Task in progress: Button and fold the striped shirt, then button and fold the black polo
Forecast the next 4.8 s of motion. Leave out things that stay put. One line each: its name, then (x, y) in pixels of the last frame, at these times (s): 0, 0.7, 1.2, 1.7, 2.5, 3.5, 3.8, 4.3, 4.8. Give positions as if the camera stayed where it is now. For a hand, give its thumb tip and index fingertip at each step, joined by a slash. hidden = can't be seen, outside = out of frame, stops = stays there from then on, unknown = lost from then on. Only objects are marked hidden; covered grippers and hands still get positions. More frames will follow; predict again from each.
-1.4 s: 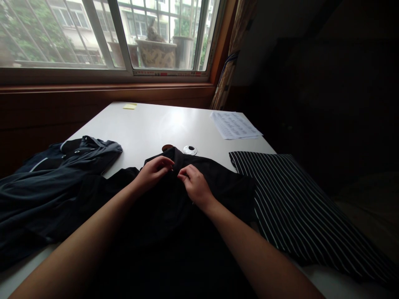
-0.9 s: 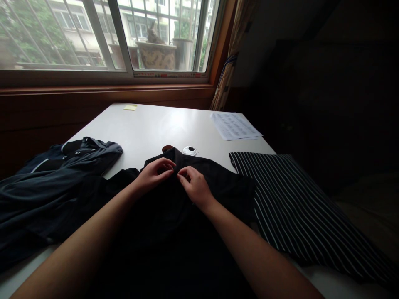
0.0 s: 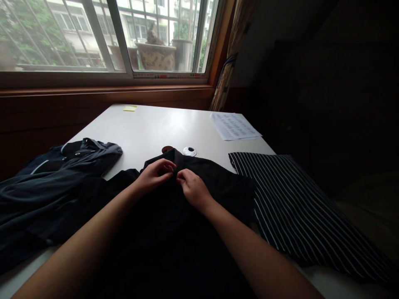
black polo shirt: (175, 229) (174, 231) (169, 232) (161, 231) (161, 230) (163, 222) (165, 221) (166, 224) (165, 226)
left hand: (173, 174)/(176, 167) (164, 160)/(170, 163) (143, 169)/(141, 161) (116, 169)/(112, 169) (139, 151)/(138, 151) (189, 167)/(194, 160) (197, 164)/(199, 154) (196, 160)/(199, 150) (100, 177)/(102, 167)
right hand: (180, 180)/(177, 181) (181, 175)/(178, 181) (186, 173)/(183, 172) (199, 170)/(198, 165) (198, 156)/(201, 156) (232, 164)/(234, 167) (242, 171)/(242, 167) (225, 172)/(223, 163) (209, 185)/(206, 170)

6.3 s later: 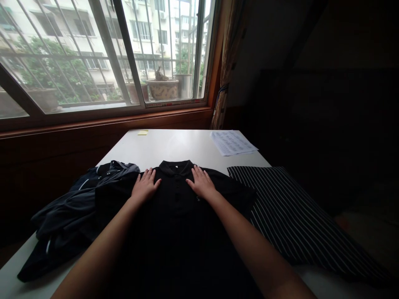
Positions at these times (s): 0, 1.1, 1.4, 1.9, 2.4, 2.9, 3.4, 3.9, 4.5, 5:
black polo shirt: (178, 235) (177, 235) (177, 234) (177, 233) (178, 232) (179, 228) (180, 220) (181, 215) stops
left hand: (161, 181)/(157, 171) (166, 180)/(164, 173) (166, 179)/(163, 172) (165, 177)/(162, 169) (166, 175)/(163, 169) (166, 172)/(163, 166) (167, 167)/(164, 161) (168, 165)/(165, 159) stops
right hand: (187, 180)/(193, 169) (192, 178)/(193, 170) (193, 177)/(195, 169) (196, 174)/(199, 167) (196, 173)/(198, 168) (196, 169)/(199, 163) (196, 165)/(199, 159) stops

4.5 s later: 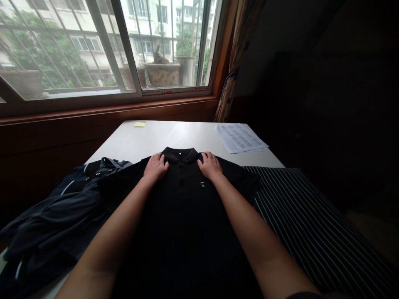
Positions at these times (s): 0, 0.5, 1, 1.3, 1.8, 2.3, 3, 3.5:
black polo shirt: (182, 218) (182, 219) (181, 219) (181, 221) (181, 227) (179, 239) (180, 258) (180, 251)
left hand: (168, 162)/(164, 155) (168, 162)/(165, 155) (163, 169)/(163, 160) (160, 172)/(162, 165) (176, 203)/(175, 186) (148, 247)/(152, 221) outside/(184, 279) outside/(125, 273)
right hand: (199, 160)/(202, 153) (199, 160)/(202, 153) (202, 164)/(203, 156) (206, 166)/(207, 158) (191, 195)/(193, 179) (222, 240)/(219, 214) outside/(196, 265) outside/(237, 260)

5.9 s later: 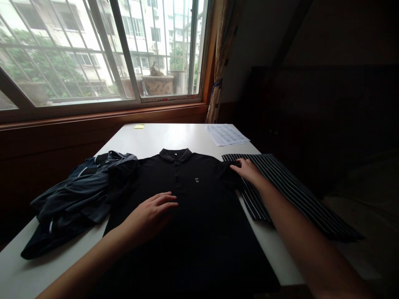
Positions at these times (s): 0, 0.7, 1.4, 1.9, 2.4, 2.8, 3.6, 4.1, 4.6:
black polo shirt: (178, 213) (176, 207) (177, 203) stops
left hand: (168, 215)/(180, 208) (216, 182)/(215, 171) (220, 188)/(215, 174) (212, 175)/(212, 176) (203, 173)/(199, 160) (199, 172)/(199, 159) (207, 177)/(208, 168) stops
right hand: (236, 159)/(238, 155) (241, 164)/(241, 164) (235, 164)/(235, 161) (218, 174)/(215, 164) (218, 178)/(215, 178) (227, 195)/(228, 191) (226, 199)/(216, 191) (224, 203)/(218, 197) (228, 200)/(219, 195)

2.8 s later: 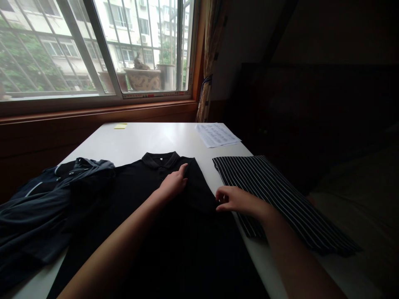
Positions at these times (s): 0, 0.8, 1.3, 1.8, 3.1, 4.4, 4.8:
left hand: (186, 180)/(187, 164) (196, 186)/(196, 174) (196, 186)/(197, 174) (196, 186)/(197, 174) (185, 180)/(187, 162) (200, 162)/(200, 152) (201, 163)/(203, 156)
right hand: (218, 208)/(219, 202) (217, 214)/(205, 205) (215, 220)/(208, 212) (219, 215)/(209, 210) (221, 200)/(220, 199) (220, 216)/(212, 210) (217, 219)/(210, 209)

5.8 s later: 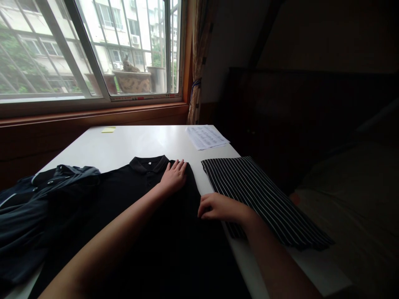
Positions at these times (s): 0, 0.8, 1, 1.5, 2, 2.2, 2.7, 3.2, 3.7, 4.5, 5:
black polo shirt: (146, 227) (146, 228) (147, 228) (145, 227) (146, 227) (146, 227) (146, 229) (144, 233) stops
left hand: (186, 175)/(188, 164) (170, 190)/(178, 176) (176, 187)/(182, 178) (196, 179)/(195, 167) (195, 176)/(194, 164) (195, 175)/(193, 162) (200, 193)/(199, 178) (200, 190)/(197, 174) (197, 179)/(192, 166) (176, 188)/(175, 173) (173, 192)/(175, 177)
right hand: (203, 218)/(198, 219) (206, 219)/(202, 215) (206, 217)/(202, 215) (206, 206)/(208, 210) (212, 212)/(212, 210) (214, 214)/(214, 212) (216, 211)/(216, 210) (198, 220)/(201, 220) (197, 233)/(191, 210) (199, 234)/(192, 213) (203, 230)/(193, 215)

